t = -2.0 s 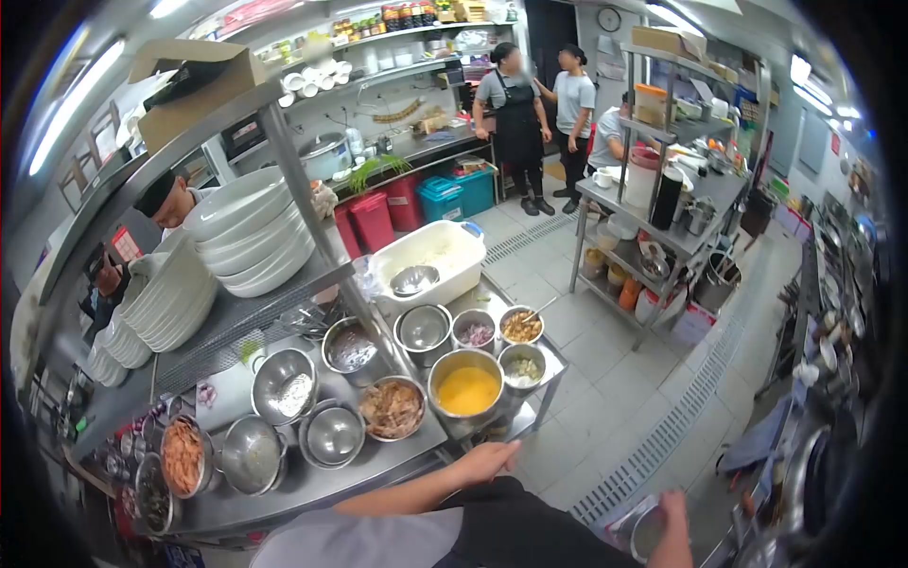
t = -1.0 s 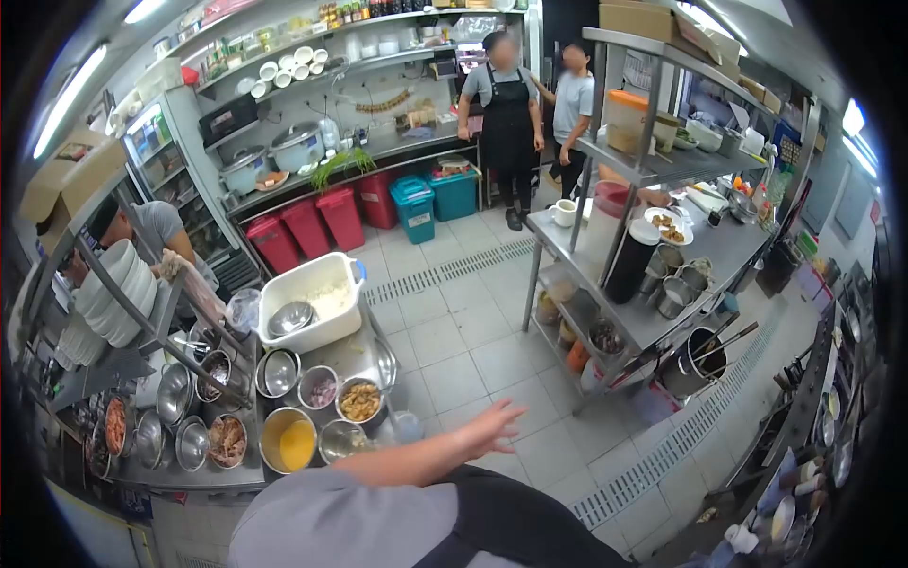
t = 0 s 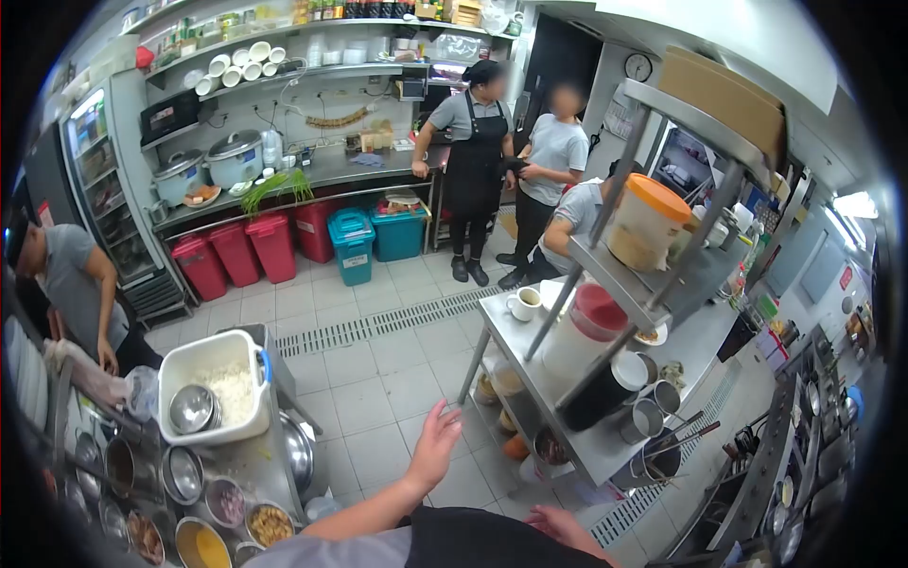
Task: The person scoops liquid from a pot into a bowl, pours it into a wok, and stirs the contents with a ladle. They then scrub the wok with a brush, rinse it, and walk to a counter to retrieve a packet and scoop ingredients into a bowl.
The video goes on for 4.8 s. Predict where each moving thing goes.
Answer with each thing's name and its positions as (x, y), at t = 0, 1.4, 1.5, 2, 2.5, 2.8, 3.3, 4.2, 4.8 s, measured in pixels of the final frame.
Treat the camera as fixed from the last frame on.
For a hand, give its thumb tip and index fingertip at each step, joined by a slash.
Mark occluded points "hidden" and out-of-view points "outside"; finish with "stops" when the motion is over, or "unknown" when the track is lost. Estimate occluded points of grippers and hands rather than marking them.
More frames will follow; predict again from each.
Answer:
left hand: (453, 424)/(443, 403) (340, 351)/(328, 351) (338, 341)/(329, 339) (333, 298)/(330, 291) (314, 328)/(314, 321) (343, 317)/(346, 314) (515, 467)/(520, 460) (754, 411)/(751, 408) (698, 390)/(706, 366)
right hand: (536, 505)/(530, 510) (393, 305)/(399, 315) (405, 312)/(409, 320) (429, 361)/(432, 370) (414, 365)/(415, 373) (435, 400)/(440, 410) (534, 536)/(530, 537) (657, 565)/outside (690, 493)/(686, 498)

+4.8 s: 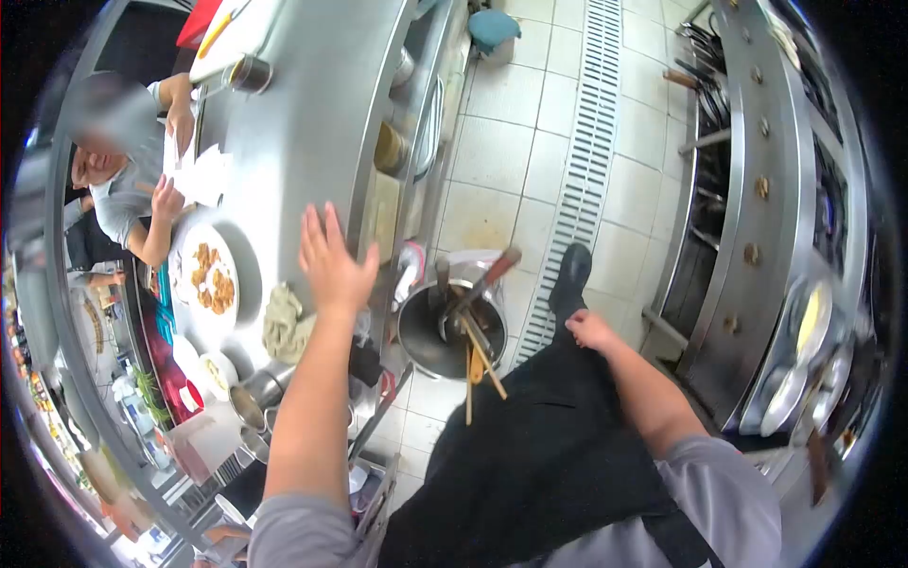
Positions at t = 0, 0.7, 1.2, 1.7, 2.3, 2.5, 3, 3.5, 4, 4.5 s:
steel stockpot holding utensils: (451, 329) (451, 329) (451, 329) (451, 329) (451, 329) (451, 329) (451, 329) (451, 329) (441, 336) (439, 361)
white bin with red trim: (471, 270) (471, 270) (471, 270) (471, 270) (471, 270) (471, 270) (471, 270) (471, 270) (461, 273) (462, 296)
left hand: (368, 248)/(328, 205) (353, 246)/(321, 209) (357, 219)/(314, 211) (503, 127)/(477, 142) (434, 186)/(422, 192) (407, 205)/(398, 207) (379, 223)/(367, 223) (451, 211)/(442, 212) (468, 267)/(465, 265) (475, 302)/(473, 302)
right hand: (567, 321)/(570, 324) (468, 80)/(466, 72) (337, 60)/(316, 53) (343, 66)/(322, 60) (345, 62)/(322, 63) (344, 62)/(325, 61) (341, 57)/(326, 56) stops

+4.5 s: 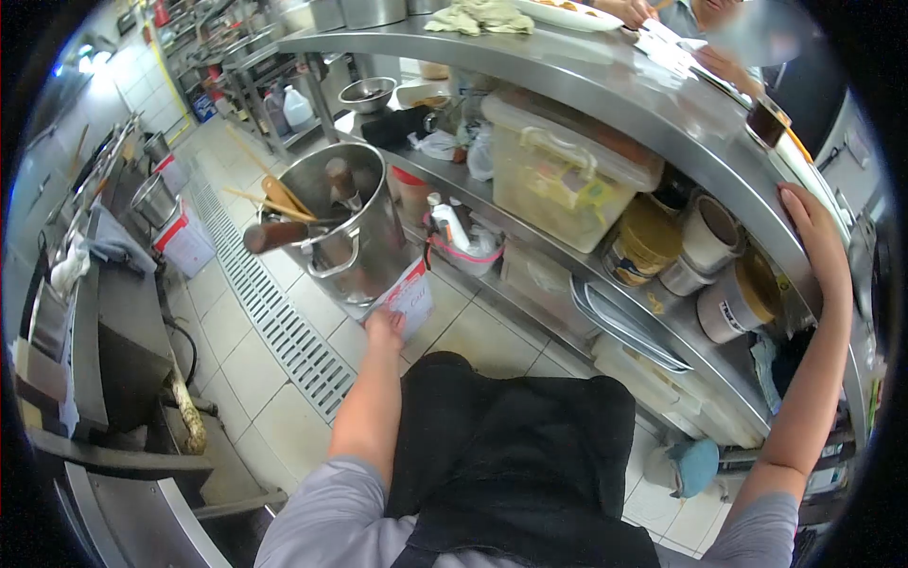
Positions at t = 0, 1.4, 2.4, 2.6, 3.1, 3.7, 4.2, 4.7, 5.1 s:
translucent plastic storage box: (565, 177) (581, 193) (564, 228) (560, 234) (532, 228) (532, 228) (532, 228) (550, 216) (533, 227)
translucent box lid with handle: (575, 131) (583, 141) (562, 158) (557, 162) (539, 167) (552, 136) (550, 129) (555, 124) (547, 125)
left hand: (385, 302)/(387, 303) (557, 138)/(555, 148) (518, 209)/(532, 174) (516, 213)/(529, 188) (503, 219)/(496, 176) (484, 124)/(485, 92) (480, 113)/(460, 91) (525, 175)/(501, 149) (513, 177)/(490, 166)
right hand: (789, 193)/(786, 190) (783, 193)/(780, 188) (786, 193)/(786, 188) (787, 192)/(787, 187) (791, 188)/(792, 179) (642, 227)/(626, 145) (645, 177)/(672, 159) stops

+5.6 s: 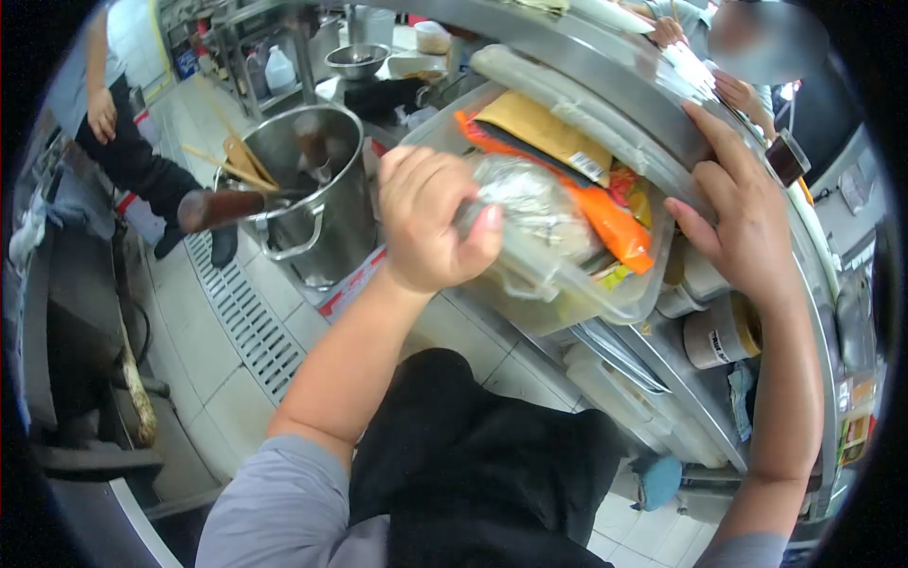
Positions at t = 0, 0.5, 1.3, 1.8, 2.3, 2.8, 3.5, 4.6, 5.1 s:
translucent plastic storage box: (542, 234) (530, 244) (515, 216) (536, 216) (561, 247) (542, 260) (420, 450) (806, 100) (807, 118)
translucent box lid with handle: (585, 116) (607, 127) (576, 114) (543, 189) (552, 221) (547, 228) (450, 451) hidden hidden
left hand: (495, 211)/(468, 194) (489, 223)/(460, 201) (520, 213)/(439, 229) (420, 222)/(472, 223) (419, 103)/(359, 120) (500, 103)/(450, 143) (124, 427)/(151, 472) unknown
right hand: (688, 204)/(719, 191) (695, 219)/(726, 194) (689, 200)/(721, 179) (639, 343)/(669, 309) (672, 239)/(666, 239) (663, 214)/(645, 217) (692, 429)/(687, 461) unknown

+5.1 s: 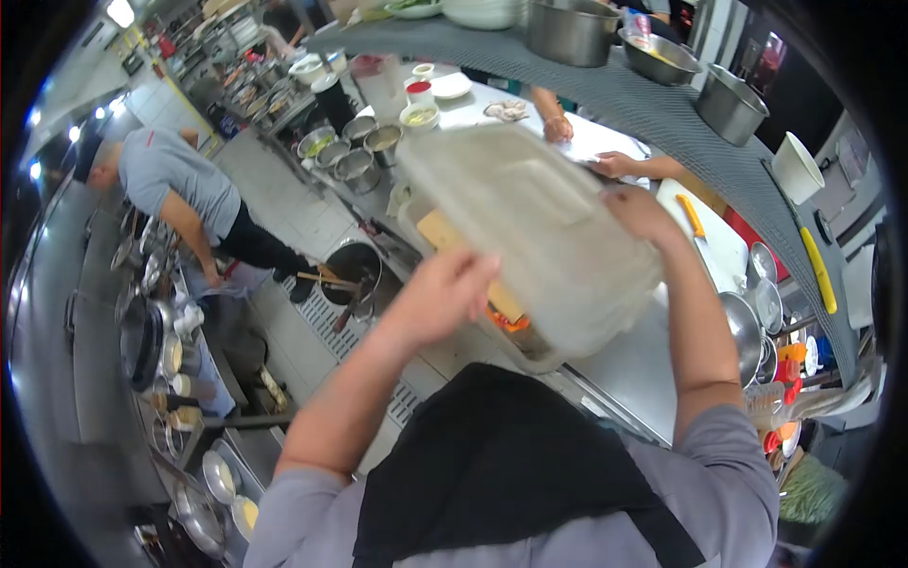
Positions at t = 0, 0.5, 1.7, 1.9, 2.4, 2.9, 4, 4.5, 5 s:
translucent box lid with handle: (532, 234) (699, 297) (641, 389) (641, 385) (647, 366) stops
green tomato paste pouch: hidden hidden hidden hidden hidden hidden (436, 224) (445, 241) (503, 278)
flat brown and black packet: (461, 256) (461, 256) (499, 226) (498, 221) (519, 194) (478, 180) (536, 173) (540, 173) (543, 176)
orange plastic food bag: (508, 318) (508, 318) (508, 318) (508, 318) (508, 318) (545, 290) (582, 252) (578, 255) (560, 242)
left hand: (492, 256)/(490, 280) (469, 214)/(469, 197) (507, 288)/(518, 237) (504, 274)/(513, 237) (508, 199)/(500, 191) (495, 161)/(485, 166) (496, 202)/(537, 172) stops
right hand: (603, 198)/(613, 210) (708, 315)/(693, 322) (687, 394)/(691, 394) (678, 393)/(690, 384) (607, 363)/(624, 330) (511, 301)/(489, 262) (450, 253)/(444, 239) (468, 262)/(460, 255) (534, 316)/(526, 288)

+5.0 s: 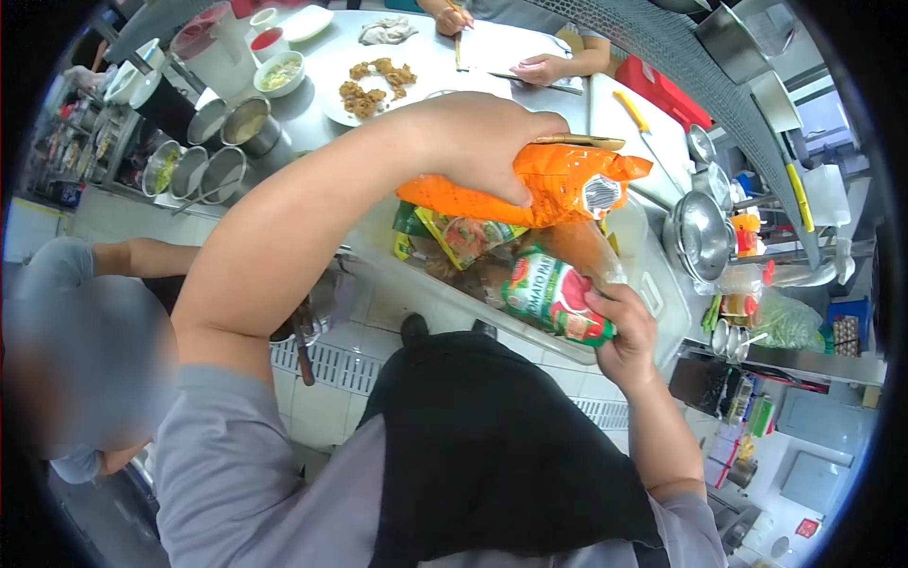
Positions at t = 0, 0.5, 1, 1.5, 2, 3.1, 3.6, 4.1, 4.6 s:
translucent plastic storage box: (504, 256) (504, 256) (504, 256) (504, 256) (504, 256) (504, 256) (504, 256) (504, 256) (504, 223)
translucent box lid with handle: (658, 291) (658, 291) (658, 291) (658, 291) (658, 291) (613, 321) (670, 330) (508, 218) (508, 211)
green tomato paste pouch: (558, 297) (654, 315) (645, 304) (773, 158) (746, 100) stops
flat brown and black packet: (567, 141) (492, 191) (484, 223) (486, 216) (487, 217) (480, 216) (490, 210) stops
orange plastic food bag: (539, 187) (541, 252) (530, 282) stops
left hand: (518, 196)/(555, 137) (503, 266)/(539, 209) (514, 284)/(542, 214) (518, 288)/(549, 221) (549, 329)/(590, 269) (547, 276)/(554, 219) (497, 262)/(513, 211) (386, 176)/(369, 147) (396, 147)/(383, 134)
right hand: (594, 319)/(590, 300) (664, 337)/(672, 327) (654, 326)/(662, 319) (783, 193)/(787, 184) (774, 166)/(778, 120) (652, 394)/(651, 389) (685, 448)/(685, 428) (632, 316)/(621, 343) (622, 276)/(646, 262)

